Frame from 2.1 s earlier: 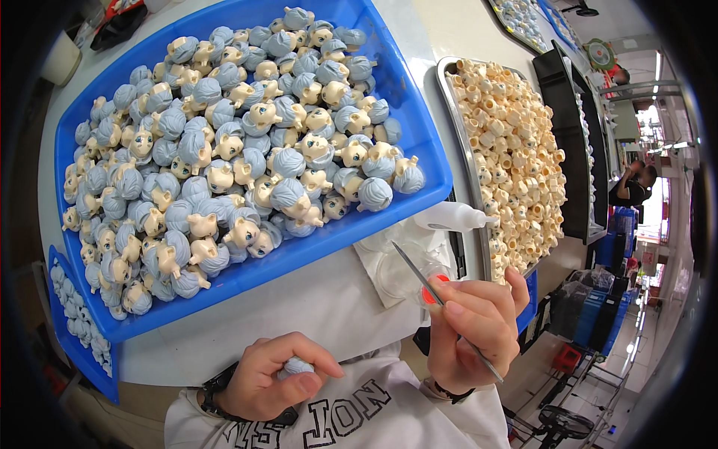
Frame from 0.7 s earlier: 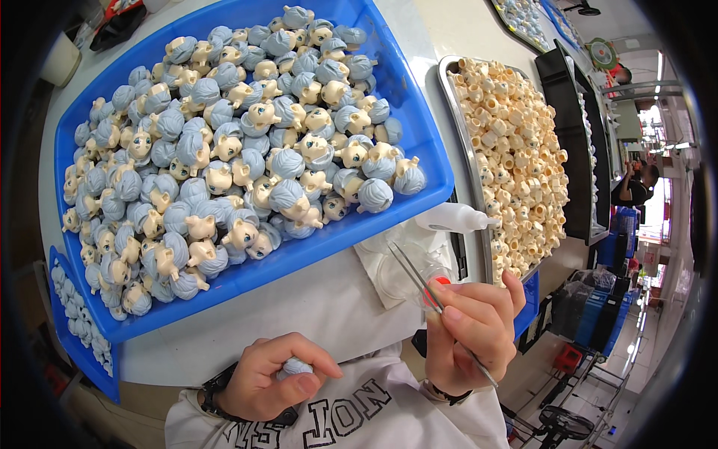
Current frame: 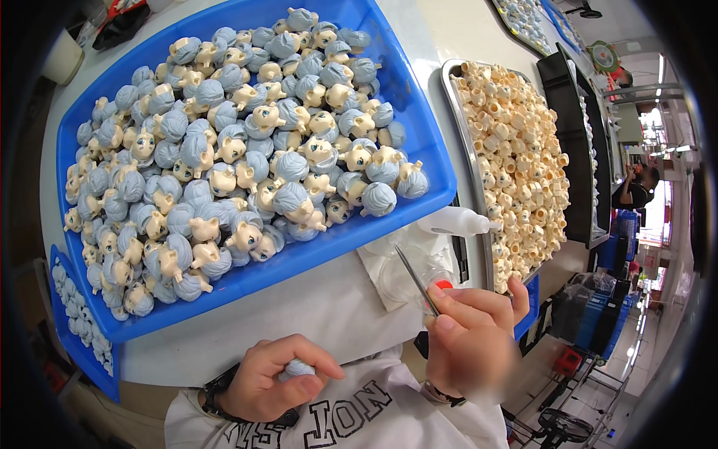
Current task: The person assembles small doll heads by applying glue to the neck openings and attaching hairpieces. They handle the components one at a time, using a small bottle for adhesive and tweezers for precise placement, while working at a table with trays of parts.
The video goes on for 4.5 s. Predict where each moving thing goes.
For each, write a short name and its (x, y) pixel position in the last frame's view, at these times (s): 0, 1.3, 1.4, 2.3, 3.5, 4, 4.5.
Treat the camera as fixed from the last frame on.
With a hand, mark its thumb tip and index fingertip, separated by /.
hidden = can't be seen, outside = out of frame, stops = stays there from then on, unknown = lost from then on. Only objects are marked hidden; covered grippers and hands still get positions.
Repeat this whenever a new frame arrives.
metal tweezers: (438, 312) (459, 315) (456, 316) (455, 321) (457, 304) (436, 313) (441, 312)
right hand: (431, 318)/(443, 321) (444, 313)/(458, 309) (442, 312)/(452, 306) (436, 315)/(455, 320) (438, 298)/(455, 302) (433, 312)/(443, 310) (442, 314)/(448, 318)

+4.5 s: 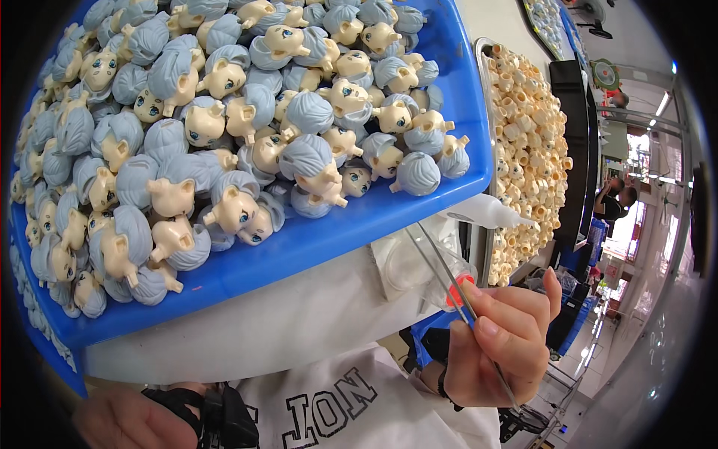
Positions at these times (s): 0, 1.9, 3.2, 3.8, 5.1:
metal tweezers: (469, 314) (483, 317) (485, 318) (478, 334) (528, 343)
right hand: (464, 315)/(485, 324) (472, 314)/(493, 317) (451, 317)/(485, 321) (450, 331)/(477, 330) (498, 354)/(534, 354)

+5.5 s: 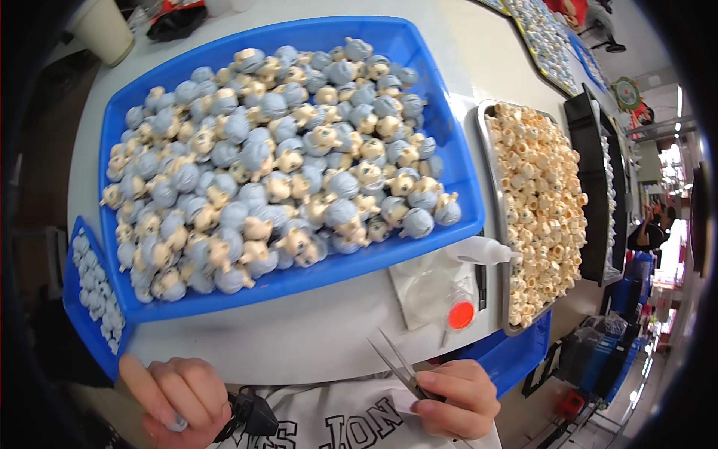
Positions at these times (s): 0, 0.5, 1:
metal tweezers: (420, 391) (501, 348) (473, 273)
light blue doll hairpiece: (176, 422) (214, 390) (289, 380)
left hand: (147, 426)/(164, 407) (204, 413)/(227, 370) (289, 399)/(282, 339)
right hand: (413, 402)/(427, 401) (483, 359)/(489, 356) (527, 311)/(532, 296)

